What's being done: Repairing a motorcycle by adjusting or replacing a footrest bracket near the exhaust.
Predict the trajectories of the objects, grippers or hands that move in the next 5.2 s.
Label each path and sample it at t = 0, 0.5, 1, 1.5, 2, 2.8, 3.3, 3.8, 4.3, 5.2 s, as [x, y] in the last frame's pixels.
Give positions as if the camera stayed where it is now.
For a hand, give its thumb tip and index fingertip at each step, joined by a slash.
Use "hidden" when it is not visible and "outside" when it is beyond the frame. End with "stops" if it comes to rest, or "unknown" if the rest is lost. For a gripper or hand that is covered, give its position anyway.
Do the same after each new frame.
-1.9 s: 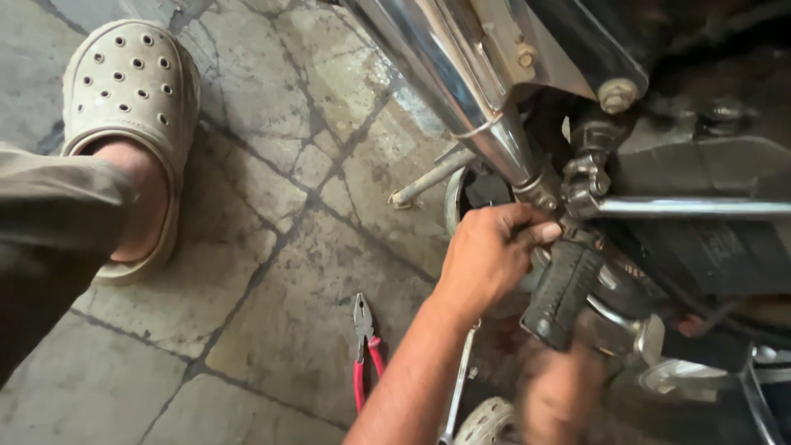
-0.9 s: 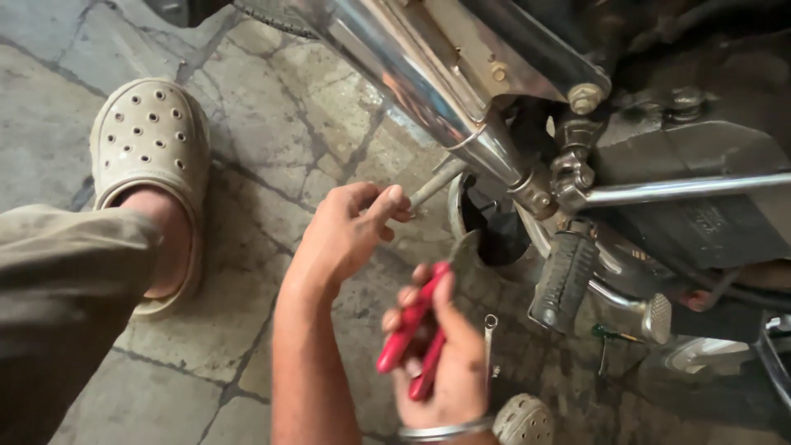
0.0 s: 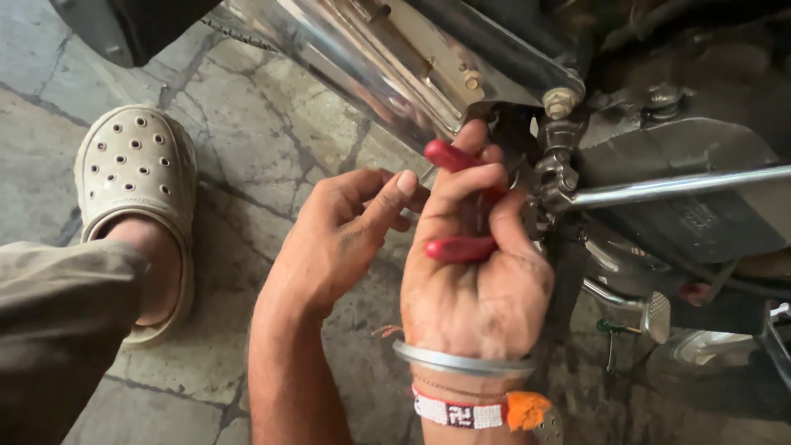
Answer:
red-handled pliers: [476, 208] [506, 174] [509, 173] [514, 168] [512, 169] [530, 284] [531, 333] [444, 329] [507, 369] [563, 317]
left hand: [411, 175]/[420, 202] [409, 180]/[413, 209] [416, 183]/[421, 210] [415, 195]/[415, 221] [415, 202]/[413, 225] [392, 178]/[420, 205] [513, 324]/[464, 297] [424, 358]/[428, 336] [486, 309]/[491, 307] [530, 307]/[534, 268]
right hand: [529, 182]/[492, 138] [541, 165]/[521, 124] [547, 168]/[528, 124] [554, 163]/[535, 130] [549, 158]/[538, 141] [425, 252]/[447, 267] [430, 291]/[434, 286] [401, 314]/[410, 318] [473, 319]/[459, 310] [494, 301]/[500, 284]

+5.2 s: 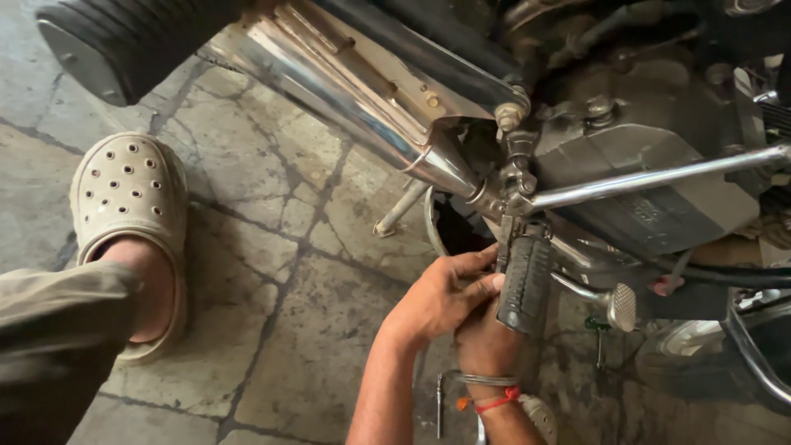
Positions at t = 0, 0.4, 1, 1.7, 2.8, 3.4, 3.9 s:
red-handled pliers: [502, 266] [503, 258] [499, 253] [499, 255] [473, 287] [481, 277] [481, 278]
left hand: [505, 282]/[509, 249] [504, 270]/[505, 235] [499, 265]/[497, 254] [497, 288]/[485, 259] [480, 298]/[479, 276] [478, 300]/[485, 262] [485, 298]/[472, 263]
right hand: [476, 283]/[481, 267] [460, 277]/[481, 246] [478, 268]/[474, 253] [496, 288]/[501, 260] [450, 317]/[468, 288] [438, 297]/[463, 266] [431, 292]/[446, 290]

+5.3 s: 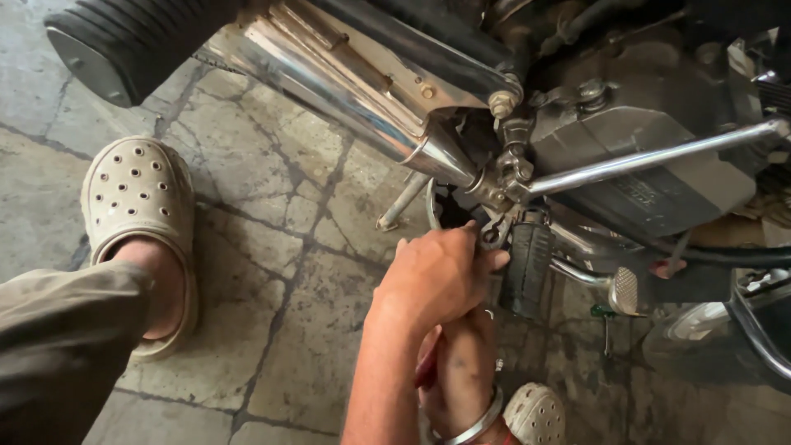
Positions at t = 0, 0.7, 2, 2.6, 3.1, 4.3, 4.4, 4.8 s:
red-handled pliers: [467, 282] [451, 264] [442, 343] [491, 255] [479, 245] [476, 253] stops
left hand: [500, 257]/[474, 248] [457, 216]/[441, 224] [446, 242]/[435, 274] [490, 261]/[489, 224] [482, 253]/[485, 223] [479, 262]/[479, 240] [480, 263]/[480, 242] [473, 265]/[473, 237]
right hand: [449, 292]/[432, 315] [439, 250]/[420, 254] [426, 331]/[412, 331] [480, 268]/[476, 247] [477, 268]/[468, 247] [475, 258]/[458, 241] [475, 257]/[457, 242] [471, 247]/[450, 240]

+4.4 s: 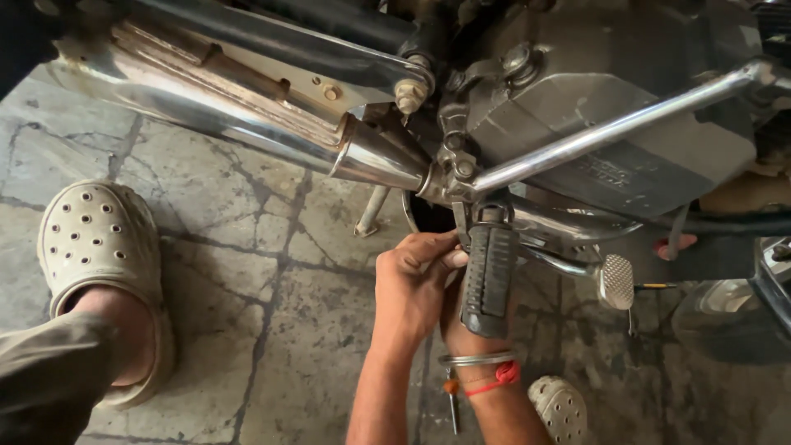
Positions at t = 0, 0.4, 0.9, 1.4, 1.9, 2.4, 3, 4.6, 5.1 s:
red-handled pliers: [463, 245] [462, 248] [459, 257] [461, 253] [457, 255] [426, 297] [388, 353] [403, 247] [376, 219]
left hand: [462, 258]/[460, 232] [453, 261]/[450, 229] [449, 271]/[448, 238] [447, 266]/[448, 233] [454, 270]/[443, 239] [444, 278]/[440, 265] [364, 343]/[400, 329] [368, 263]/[375, 221] [254, 164]/[239, 163]
right hand: [466, 246]/[445, 231] [460, 235]/[434, 230] [459, 247]/[440, 237] [457, 250]/[441, 230] [438, 279]/[424, 267] [387, 308]/[385, 300] [341, 404]/[368, 371] [365, 402]/[328, 401] [381, 194]/[356, 179]

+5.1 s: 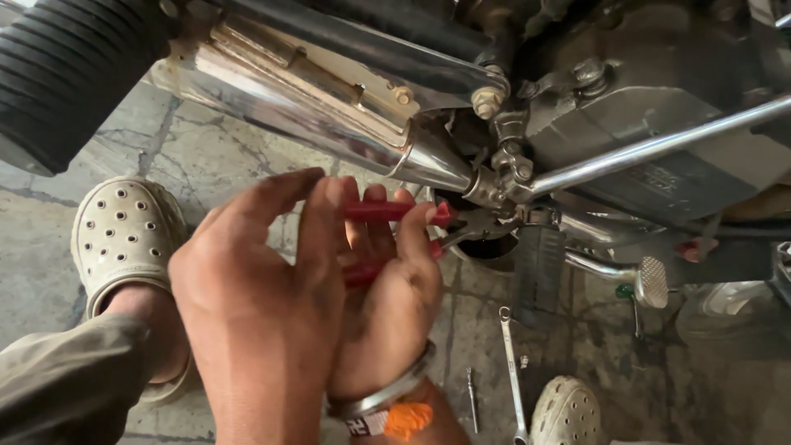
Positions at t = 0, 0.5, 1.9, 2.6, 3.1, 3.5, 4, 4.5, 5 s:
red-handled pliers: [420, 235] [420, 236] [417, 245] [415, 247] [417, 268] [470, 306] [500, 324] [532, 405] [479, 316]
left hand: [332, 182]/[308, 179] [299, 183]/[286, 187] [305, 194]/[293, 197] [303, 193]/[296, 201] [298, 186]/[287, 198] [325, 192]/[382, 216] [529, 317]/[488, 308] [454, 268]/[464, 302] [491, 290]/[481, 265]
right hand: [429, 212]/[399, 195] [424, 212]/[395, 204] [423, 221]/[388, 211] [426, 215]/[388, 213] [453, 232]/[404, 242] [490, 262]/[451, 307] [459, 343]/[476, 353] outside/[498, 442] [475, 310]/[447, 338]

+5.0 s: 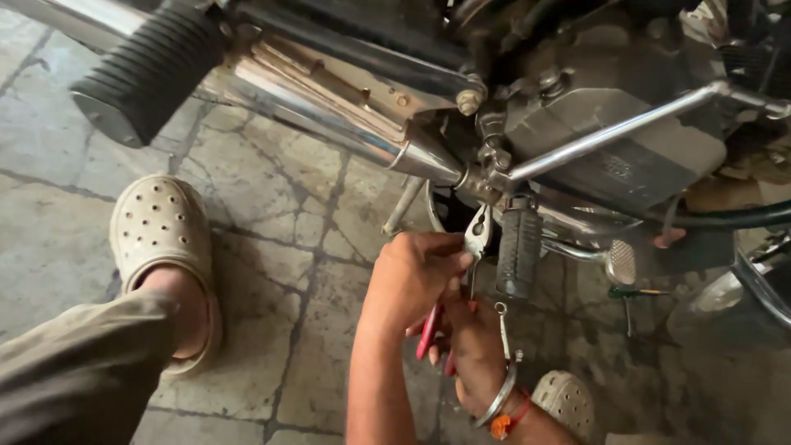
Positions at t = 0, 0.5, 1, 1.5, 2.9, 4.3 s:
red-handled pliers: [457, 284] [476, 262] [489, 244] [477, 234] [481, 226] [451, 250]
left hand: [465, 257]/[458, 240] [472, 241]/[462, 224] [487, 242]/[478, 222] [480, 235]/[470, 212] [478, 221]/[474, 204] [394, 123]/[449, 208]
right hand: [454, 280]/[432, 308] [456, 275]/[451, 278] [471, 262]/[468, 247] [493, 264]/[478, 240] [441, 242]/[434, 226] [432, 252]/[437, 240]

